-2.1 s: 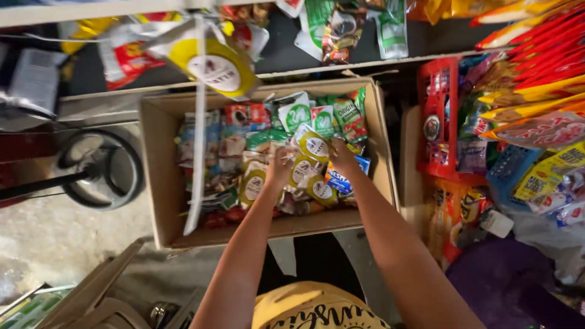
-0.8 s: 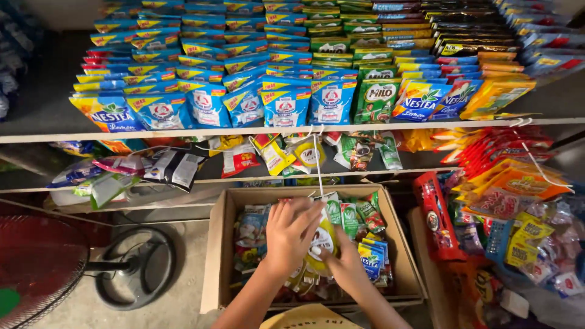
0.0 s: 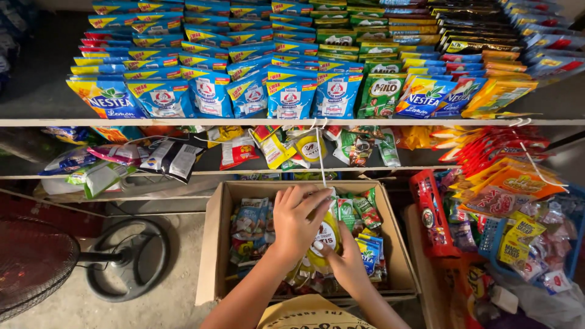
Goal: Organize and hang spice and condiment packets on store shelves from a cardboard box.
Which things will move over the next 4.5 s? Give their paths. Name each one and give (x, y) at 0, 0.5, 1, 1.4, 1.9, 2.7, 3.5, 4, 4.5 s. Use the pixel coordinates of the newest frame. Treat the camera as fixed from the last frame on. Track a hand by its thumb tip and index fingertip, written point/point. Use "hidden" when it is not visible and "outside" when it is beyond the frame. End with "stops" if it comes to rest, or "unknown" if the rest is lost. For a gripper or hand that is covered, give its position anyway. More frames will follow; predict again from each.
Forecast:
yellow Patis pouch: (323, 238) (316, 182) (318, 151) (290, 155) (290, 155) (290, 155) (290, 155) hidden hidden
yellow Patis pouch: hidden (327, 241) (327, 241) (327, 241) (309, 255) (322, 246) (319, 235) (317, 182) (314, 143)
left hand: (329, 203)/(329, 191) (325, 178)/(314, 149) (321, 164)/(311, 131) (296, 238)/(294, 217) (292, 292)/(286, 282) (316, 232)/(319, 226) (325, 195)/(324, 186) (321, 174)/(320, 146) (313, 158)/(311, 119)
right hand: (319, 245)/(328, 221) (321, 195)/(322, 177) (318, 175)/(316, 173) (345, 265)/(346, 262) (313, 296)/(318, 278) (318, 250)/(315, 239) (313, 231)/(315, 216) (316, 184)/(316, 176) (315, 158)/(313, 154)

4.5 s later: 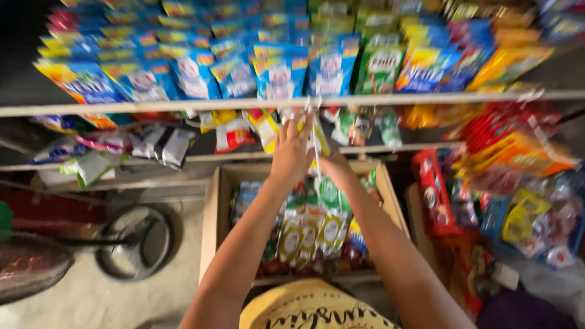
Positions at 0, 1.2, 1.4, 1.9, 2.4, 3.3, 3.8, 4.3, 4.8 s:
yellow Patis pouch: (312, 139) (323, 148) (323, 148) (323, 148) (323, 148) (323, 148) hidden hidden hidden
yellow Patis pouch: (331, 232) (320, 259) (323, 246) (326, 233) (324, 229) (323, 214) (322, 161) (296, 154) (296, 154)
yellow Patis pouch: hidden hidden hidden hidden hidden hidden (306, 244) (306, 244) (291, 256)
left hand: (312, 153)/(310, 114) (312, 282)/(311, 287) (314, 267)/(312, 264) (306, 217)/(307, 218) (313, 203)/(307, 191) (329, 187)/(327, 176) (321, 174)/(319, 140) (288, 237)/(280, 212) (278, 275)/(265, 264)
right hand: (315, 153)/(313, 149) (315, 272)/(315, 267) (322, 264)/(321, 252) (323, 253)/(324, 236) (323, 239)/(324, 220) (318, 231)/(317, 217) (320, 175)/(317, 167) (325, 244)/(323, 243) (295, 272)/(293, 264)

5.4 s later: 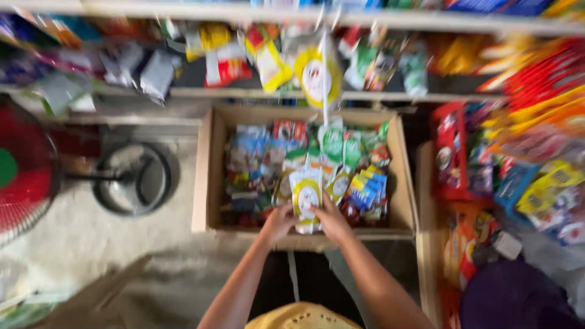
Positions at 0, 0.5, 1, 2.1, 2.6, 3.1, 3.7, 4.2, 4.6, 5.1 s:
yellow Patis pouch: (307, 196) (333, 223) (352, 208) (330, 54) (318, 74) stops
yellow Patis pouch: (339, 186) (339, 186) (339, 186) (339, 186) (320, 194) (322, 193) (326, 198) (326, 198) (328, 208) (330, 172)
left hand: (301, 218)/(303, 207) (334, 168)/(332, 140) (341, 120)/(341, 101) (324, 109)/(316, 66) (302, 204)/(302, 197) (313, 211)/(310, 204) (310, 186)/(308, 164) (327, 167)/(326, 155) (341, 160)/(341, 147) (335, 126)/(338, 111)
right hand: (309, 206)/(313, 187) (326, 168)/(332, 140) (324, 152)/(333, 119) (327, 103)/(328, 91) (328, 205)/(322, 203) (320, 204)/(323, 197) (325, 210)/(324, 185) (320, 203)/(323, 182) (324, 201)/(323, 182) (324, 178)/(322, 161)

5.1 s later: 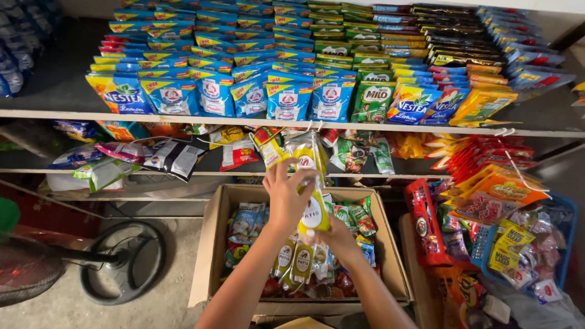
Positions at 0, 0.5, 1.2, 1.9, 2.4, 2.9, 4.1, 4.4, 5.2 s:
yellow Patis pouch: (312, 210) (310, 172) (292, 170) (292, 170) (292, 170) (292, 170) hidden hidden hidden
yellow Patis pouch: (303, 259) (303, 259) (290, 280) (303, 259) (319, 226) (324, 233) (313, 167) (302, 174) (310, 183)
yellow Patis pouch: hidden hidden hidden hidden (301, 277) (301, 277) (301, 277) (301, 277) (293, 299)
left hand: (313, 184)/(314, 173) (306, 171)/(306, 145) (283, 302)/(271, 286) (293, 257)/(290, 236) (317, 209)/(316, 194) (325, 203)/(322, 190) (310, 181)/(309, 150) (300, 206)/(298, 175) (292, 312)/(292, 310)
right hand: (310, 233)/(308, 221) (303, 193)/(303, 184) (297, 289)/(294, 283) (302, 278)/(302, 265) (317, 243)/(319, 223) (318, 241)/(319, 222) (310, 189)/(308, 181) (305, 217)/(305, 207) (289, 312)/(294, 306)

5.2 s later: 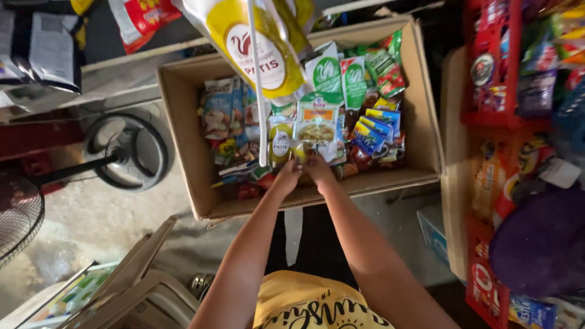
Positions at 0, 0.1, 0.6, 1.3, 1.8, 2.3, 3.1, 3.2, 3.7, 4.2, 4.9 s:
yellow Patis pouch: (301, 155) (299, 154) (316, 146) (296, 152) (285, 247) outside (232, 206) (228, 174) (206, 169) stops
yellow Patis pouch: (281, 143) (281, 143) (283, 140) hidden hidden (285, 144) (285, 144) (285, 144) (285, 144) (283, 162) (305, 155)
left hand: (303, 166)/(303, 162) (301, 172)/(301, 164) (290, 155)/(291, 151) (304, 158)/(302, 143) (299, 143)/(304, 128) (311, 156)/(303, 143) (284, 11)/outside (281, 4)/outside (273, 114)/(232, 85) (282, 179)/(274, 168) (284, 142)/(272, 119)
right hand: (299, 166)/(303, 159) (305, 163)/(307, 158) (320, 148)/(326, 144) (306, 158)/(309, 157) (303, 164)/(303, 127) (313, 166)/(311, 129) (291, 78)/(286, 50) (287, 74)/(282, 47) (326, 141)/(322, 142) (294, 169)/(292, 171) (316, 169)/(315, 146)

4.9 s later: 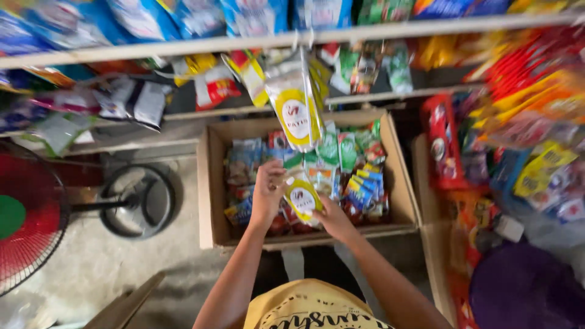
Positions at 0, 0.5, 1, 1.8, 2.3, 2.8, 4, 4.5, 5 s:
yellow Patis pouch: (303, 198) (313, 176) (314, 164) (304, 101) (299, 110) (304, 106) (295, 102) stops
blue Nestea sachet: hidden hidden hidden hidden hidden hidden (285, 200) (271, 199) (249, 208)
white wire hanger hook: (307, 93) (307, 93) (307, 93) (307, 93) (298, 107) (308, 107) hidden (284, 90) (284, 90)
left hand: (288, 184)/(281, 166) (310, 145)/(311, 133) (315, 122)/(316, 109) (303, 92)/(301, 63) unknown
right hand: (310, 212)/(310, 194) (318, 181)/(318, 157) (318, 168)/(318, 142) (308, 130)/(313, 113) (306, 132)/(317, 127) (315, 134)/(321, 132) (296, 199)/(293, 195) (285, 186)/(278, 178) (267, 196)/(262, 175)

